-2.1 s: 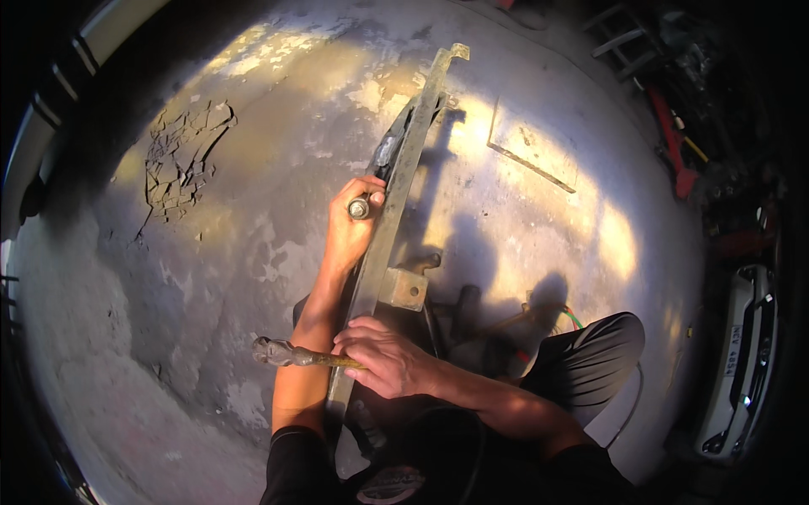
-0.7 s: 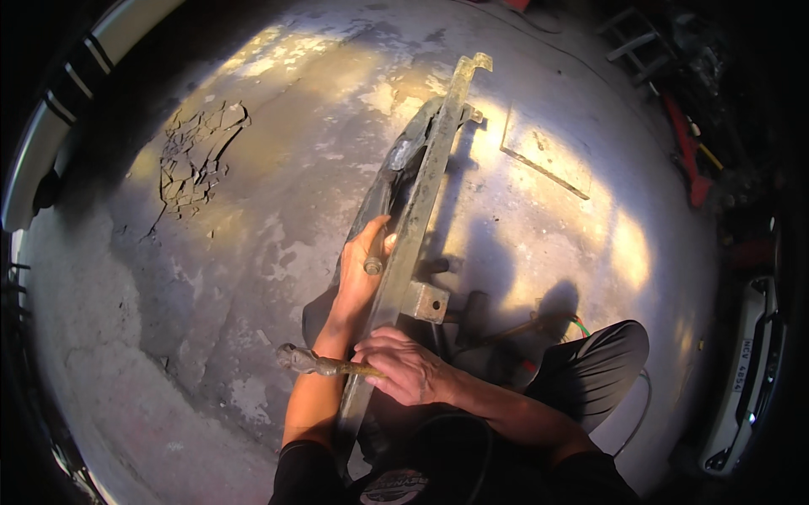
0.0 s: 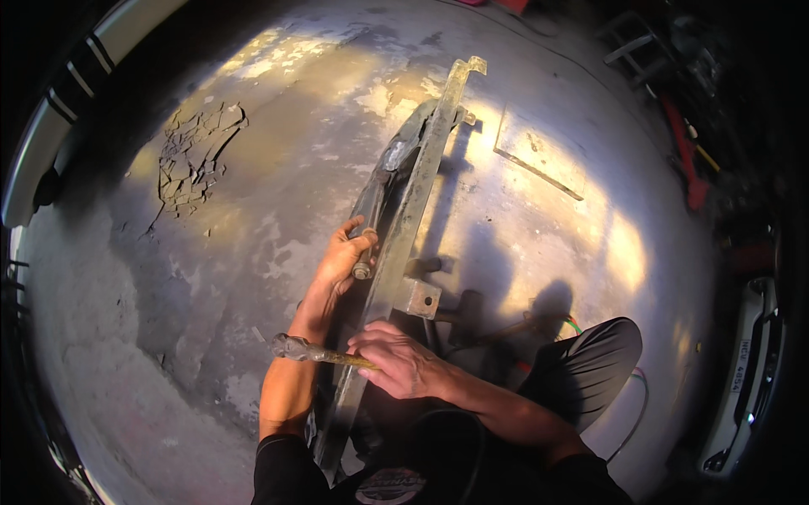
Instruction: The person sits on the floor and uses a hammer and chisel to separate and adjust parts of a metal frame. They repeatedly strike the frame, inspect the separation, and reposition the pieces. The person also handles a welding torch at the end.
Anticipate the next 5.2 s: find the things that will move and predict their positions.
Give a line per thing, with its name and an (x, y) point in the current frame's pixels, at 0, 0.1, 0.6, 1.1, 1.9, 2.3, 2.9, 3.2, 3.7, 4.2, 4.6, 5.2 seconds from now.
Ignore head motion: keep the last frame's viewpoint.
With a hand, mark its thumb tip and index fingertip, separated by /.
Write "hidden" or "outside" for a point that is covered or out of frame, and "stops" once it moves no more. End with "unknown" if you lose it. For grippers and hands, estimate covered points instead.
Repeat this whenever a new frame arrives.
long metal bumper reinforcement frame: (399, 240) (396, 239) (395, 248) (394, 250) (397, 252) (396, 251) (398, 255) (386, 257) stops
yellow-handled hammer: (326, 356) (325, 357) (327, 353) (326, 355) (327, 355) (328, 355) (330, 354) (450, 307) (431, 231) (401, 172) (407, 167) (401, 176)
long steel chisel with a curved flat tip: (367, 250) (349, 244) (353, 217) (346, 215) (351, 216) (347, 214) (347, 214) (345, 218) stops
left hand: (375, 234)/(363, 219) (354, 236)/(357, 225) (327, 260)/(335, 228) (315, 254)/(322, 239) (324, 257)/(328, 236) (321, 254)/(324, 233) (325, 247)/(320, 240) (328, 250)/(324, 240) (327, 251)/(322, 243) (329, 253)/(325, 242) stops
right hand: (362, 372)/(360, 358) (362, 373)/(359, 360) (363, 370)/(358, 357) (361, 371)/(359, 359) (361, 371)/(357, 358) (361, 370)/(355, 358) (361, 373)/(354, 356) (430, 337)/(423, 315) (434, 263)/(432, 253) (415, 215)/(413, 201) (423, 209)/(421, 204) (427, 217)/(424, 210)

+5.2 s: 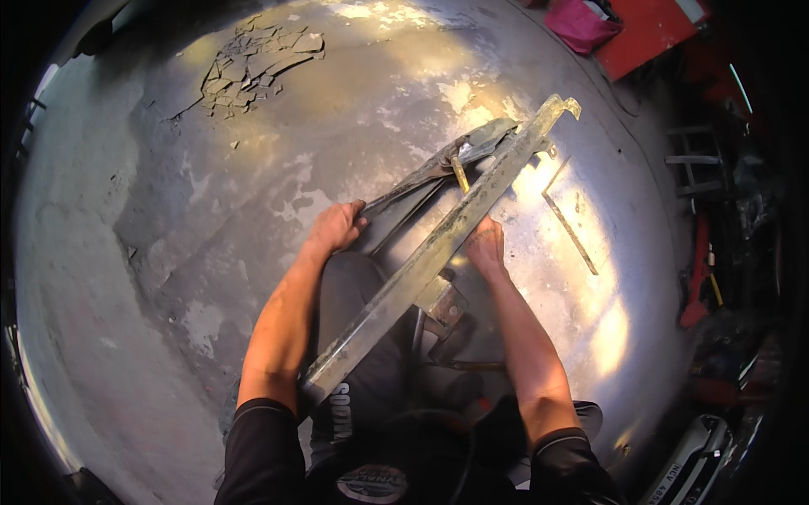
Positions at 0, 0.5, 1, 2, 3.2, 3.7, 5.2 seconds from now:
long metal bumper reinforcement frame: (439, 247) (439, 247) (439, 247) (439, 247) (402, 277) (428, 236) (383, 269)
yellow-handled hammer: (461, 177) (480, 248) (469, 276) (479, 188) (510, 196) (589, 291) hidden
long steel chisel with a curved flat tip: (389, 194) (387, 202) (386, 201) (377, 189) (467, 195) (563, 308) hidden
left hand: (362, 221)/(363, 209) (362, 226)/(361, 214) (365, 222)/(360, 213) (353, 214)/(340, 204) (418, 268)/(427, 234) (380, 291)/(398, 237) (344, 306)/(334, 293)
right hand: (468, 227)/(467, 219) (483, 267)/(482, 256) (469, 317)/(466, 318) (454, 230)/(462, 221) (458, 212)/(468, 200) (556, 305)/(566, 299) (487, 297)/(486, 277)

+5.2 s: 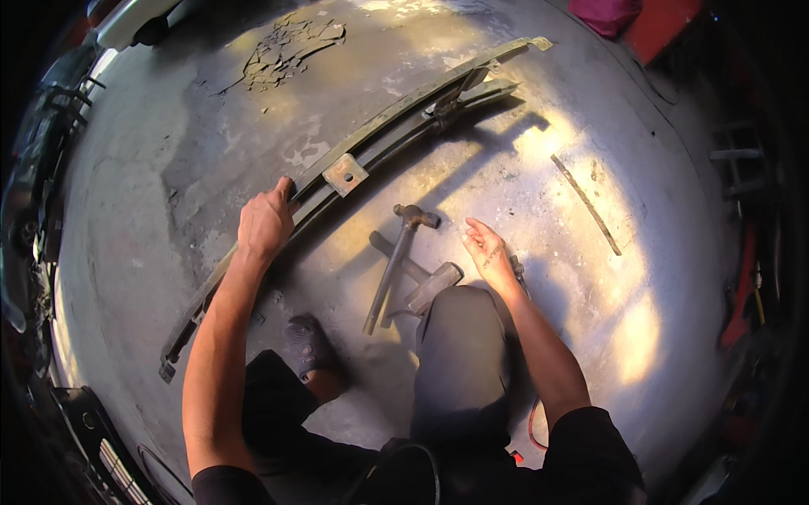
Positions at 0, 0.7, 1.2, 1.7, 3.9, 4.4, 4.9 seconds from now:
long metal bumper reinforcement frame: (331, 177) (345, 233) (346, 249) (333, 255) (327, 237) (302, 245) (285, 234)
left hand: (294, 204)/(287, 192) (350, 297)/(336, 280) (236, 369)/(245, 368) (240, 366)/(241, 371) (270, 366)/(290, 371) (268, 367)/(293, 378) (253, 361)/(272, 352)
right hand: (464, 237)/(468, 220) (419, 189)/(444, 176) (425, 204)/(437, 189) (419, 206)/(429, 184) (296, 192)/(316, 182) (291, 189)/(322, 180) (284, 171)/(324, 158)

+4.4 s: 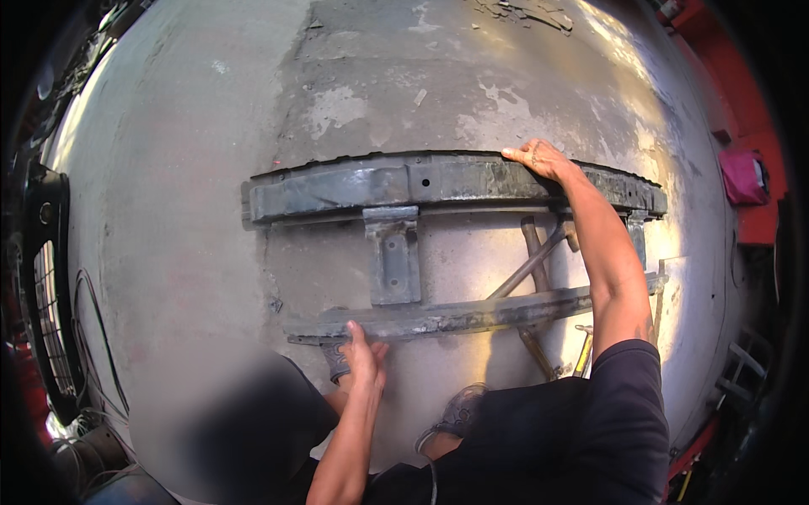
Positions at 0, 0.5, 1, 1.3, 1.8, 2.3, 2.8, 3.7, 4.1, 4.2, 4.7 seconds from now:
long metal bumper reinforcement frame: (461, 208) (479, 206) (479, 204) (481, 166) (483, 179) (505, 197) (494, 199) (570, 204) (580, 203) (581, 200) (533, 204)
left hand: (348, 321)/(354, 333) (337, 309)/(349, 297) (340, 283)/(354, 267) (354, 229)/(368, 219) (355, 219)/(365, 212) (378, 237)/(365, 228) (492, 202)/(495, 160) (464, 209)/(474, 161) (459, 210)/(473, 160) (457, 211)/(470, 160) (486, 219)/(507, 173)
right hand: (501, 152)/(522, 163) (553, 157)/(579, 174) (558, 168)/(590, 183) (556, 157)/(584, 168) (530, 175)/(565, 176) (534, 185)/(566, 184) (534, 182)/(562, 181) (507, 272)/(519, 256) (580, 204)/(566, 214) (578, 201)/(566, 213) (587, 203)/(569, 207)

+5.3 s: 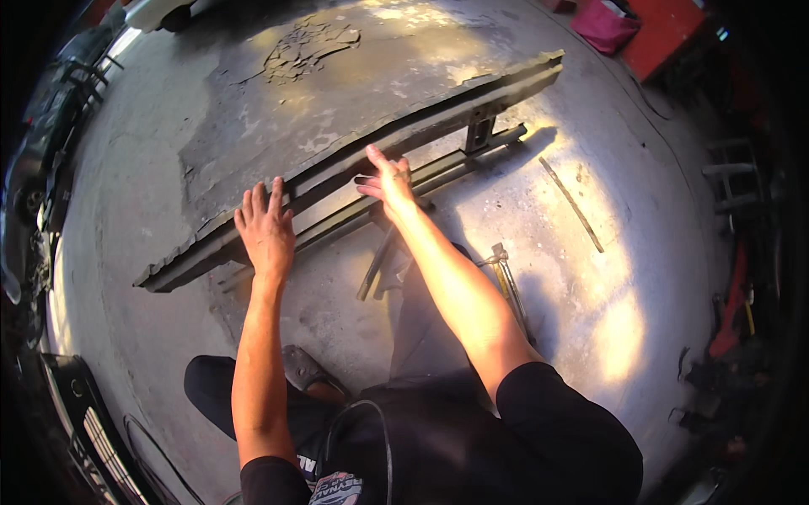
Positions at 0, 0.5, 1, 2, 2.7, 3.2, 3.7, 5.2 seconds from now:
long metal bumper reinforcement frame: (354, 164) (384, 153) (378, 155) (365, 163) (357, 187) (355, 195) (353, 207) (375, 201)
left hand: (289, 211)/(283, 176) (284, 209)/(282, 176) (286, 208)/(283, 175) (291, 209)/(288, 178) (295, 235)/(303, 205) (228, 249)/(244, 252) (233, 241)/(237, 245) (231, 238)/(241, 240)
right hand: (377, 148)/(406, 158) (377, 150)/(405, 162) (362, 250)/(368, 243) (409, 160)/(424, 165) (414, 160)/(431, 174) (418, 175)/(425, 179) (420, 193)/(410, 206) (452, 191)/(447, 212)

